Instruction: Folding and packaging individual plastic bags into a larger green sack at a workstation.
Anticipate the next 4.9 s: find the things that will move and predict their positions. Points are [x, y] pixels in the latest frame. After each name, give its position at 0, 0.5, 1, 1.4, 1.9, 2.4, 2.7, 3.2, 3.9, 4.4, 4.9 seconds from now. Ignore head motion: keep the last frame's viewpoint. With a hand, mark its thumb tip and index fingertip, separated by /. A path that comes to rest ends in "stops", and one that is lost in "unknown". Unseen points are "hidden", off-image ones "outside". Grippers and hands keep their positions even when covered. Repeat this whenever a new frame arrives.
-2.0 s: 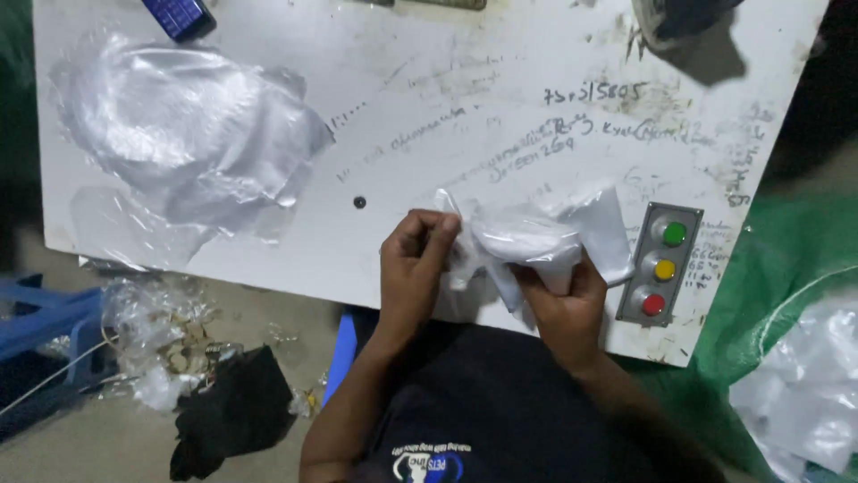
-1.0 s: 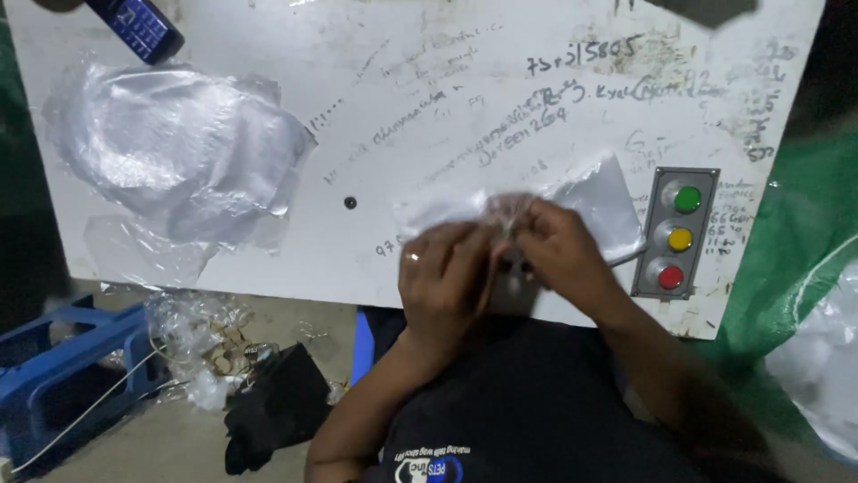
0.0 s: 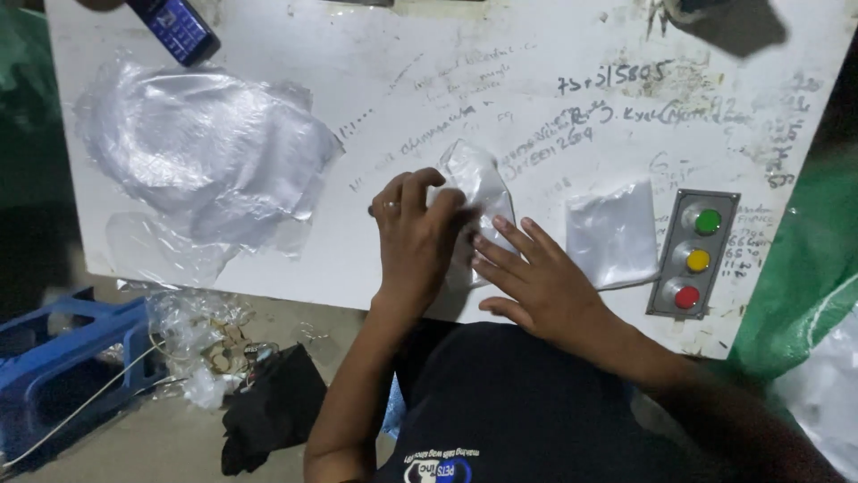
folded bundle of clear plastic bags: [475, 208] [486, 278] [484, 281] [489, 285] [482, 229] [491, 235] [494, 230] [506, 272] [595, 267] [686, 262] hidden
square packet of folded plastic bags: [611, 235] [611, 235] [611, 235] [611, 235] [611, 235] [611, 235] [611, 235] [611, 235] [611, 235] [724, 254] hidden
left hand: [472, 212]/[460, 201] [475, 262]/[468, 249] [470, 258]/[460, 251] [477, 263]/[467, 256] [475, 268]/[472, 271] [503, 270]/[499, 273] [535, 264]/[527, 272] [486, 256]/[472, 259] [548, 265]/[532, 229] [576, 261]/[568, 229] [364, 46]/[373, 40]
right hand: [483, 296]/[471, 251] [500, 270]/[493, 242] [498, 261]/[502, 248] [505, 249]/[505, 225] outside outside/[792, 42] [605, 205]/[611, 239] [518, 254]/[536, 281] [594, 269]/[610, 263] [678, 275]/[726, 235] unknown

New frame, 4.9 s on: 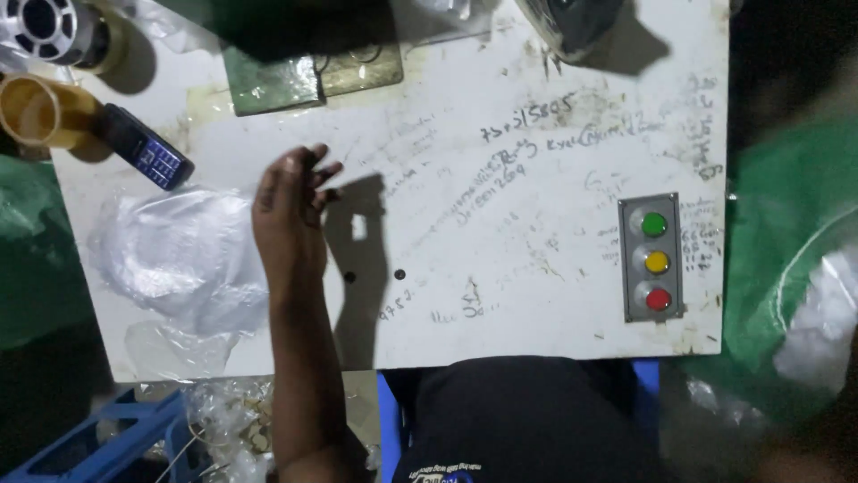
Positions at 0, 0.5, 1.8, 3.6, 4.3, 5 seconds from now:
bundle of clear plastic bags: hidden hidden [514, 353] [543, 295] [552, 287] [477, 337]
single clear wrapper bag: hidden hidden hidden hidden [266, 234] [443, 334]
left hand: [294, 161]/[303, 152] outside [481, 373]/[453, 326] unknown

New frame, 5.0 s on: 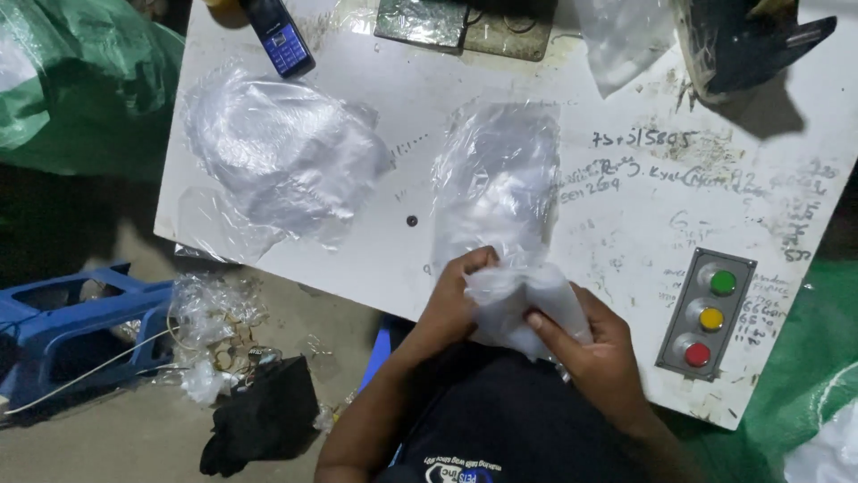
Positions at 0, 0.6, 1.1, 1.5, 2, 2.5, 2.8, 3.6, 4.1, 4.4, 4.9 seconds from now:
bundle of clear plastic bags: [527, 306] [534, 314] [543, 256] [628, 246] [641, 232] [630, 263] [592, 311] [628, 276] [627, 246] [635, 241] [630, 238]
single clear wrapper bag: [493, 293] [534, 300] [543, 256] [628, 246] [641, 232] [630, 263] [592, 311] [628, 276] [627, 246] [635, 241] [630, 238]
left hand: [505, 286]/[493, 281] [536, 258]/[532, 270] [585, 287]/[577, 280] [608, 294]/[611, 281] [624, 275]/[629, 238] [620, 271]/[613, 256] [593, 298]/[581, 285] [614, 284]/[609, 274] [634, 281]/[628, 289] [644, 279]/[636, 288] [665, 280]/[660, 285]
right hand: [537, 316]/[538, 281] [560, 339]/[538, 284] [574, 319]/[570, 295] [706, 270]/[694, 257] [645, 250]/[649, 232] [606, 315]/[640, 274] [610, 310]/[612, 293] [712, 231]/[729, 221] [810, 5]/[843, 4] [794, 78]/[813, 106] [684, 275]/[679, 306]

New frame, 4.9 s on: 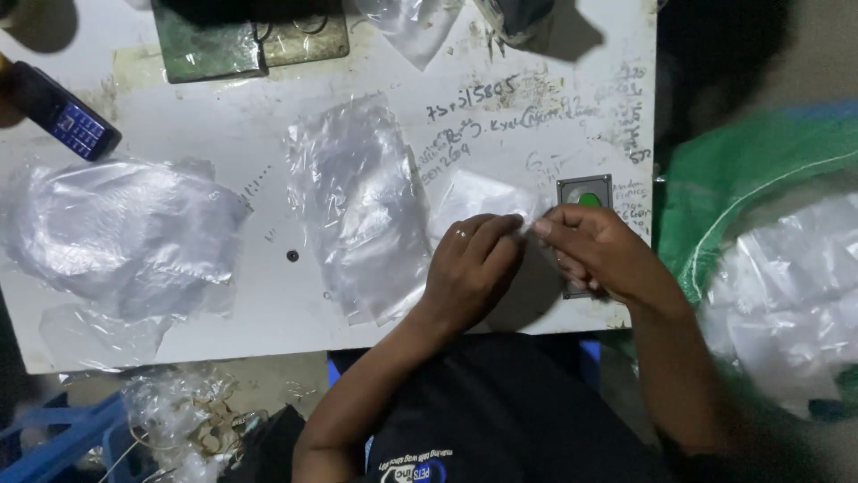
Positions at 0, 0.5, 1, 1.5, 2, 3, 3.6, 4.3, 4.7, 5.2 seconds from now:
bundle of clear plastic bags: [483, 208] [548, 238] hidden hidden hidden hidden hidden hidden hidden hidden
stack of clear plastic bags: [359, 208] [359, 208] [365, 208] [451, 343] [449, 335] [487, 253] [462, 278] [467, 245] [442, 259] [431, 248]
single clear wrapper bag: [483, 208] [548, 238] hidden hidden hidden hidden hidden hidden hidden hidden
single clear wrapper bag: hidden hidden hidden hidden hidden hidden [228, 198] [383, 250] [394, 254] [422, 248]
left hand: [526, 235]/[522, 242] [455, 234]/[446, 232] [365, 208]/[298, 197] [430, 363]/[425, 359] [426, 386]/[404, 307] [361, 256]/[360, 248] [230, 239]/[232, 242] [362, 254]/[381, 278] [372, 255]/[395, 261] [431, 279]/[425, 267]
right hand: [541, 224]/[550, 252] [560, 248]/[573, 240] [671, 254]/[679, 233] [496, 355]/[473, 319] [486, 337]/[469, 343] [464, 273]/[460, 246] [448, 303]/[461, 273] [437, 277]/[447, 246] [458, 288]/[462, 259] [456, 258]/[467, 219]

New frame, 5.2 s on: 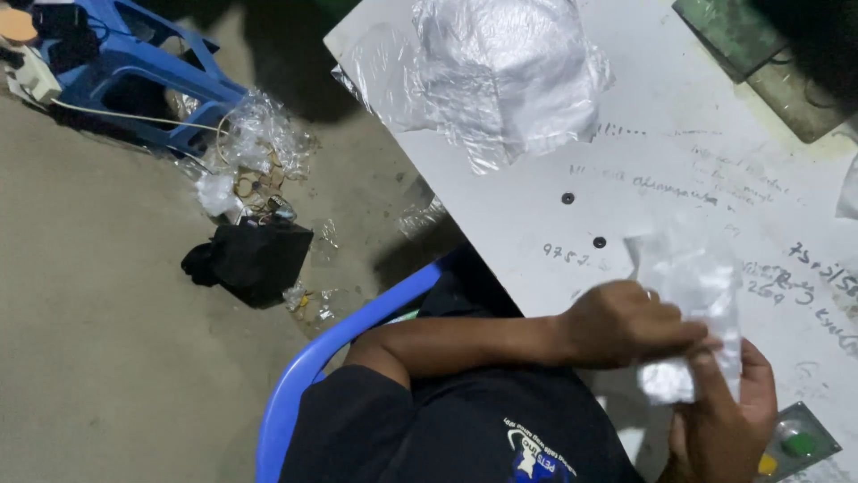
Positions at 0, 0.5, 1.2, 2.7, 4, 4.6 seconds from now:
stack of clear plastic bags: [690, 322] [719, 336] [667, 306] [730, 301] [700, 352] outside
single clear wrapper bag: [690, 315] [719, 336] [667, 306] [730, 301] [700, 352] outside
left hand: [702, 350]/[695, 334] [692, 321]/[695, 323] [664, 296]/[679, 275] [695, 320]/[693, 325] [710, 342]/[698, 316] [696, 366]/[717, 337]
right hand: [696, 349]/[729, 335] [776, 368]/[768, 355] [616, 359]/[672, 333] outside [716, 356]/[694, 380] outside

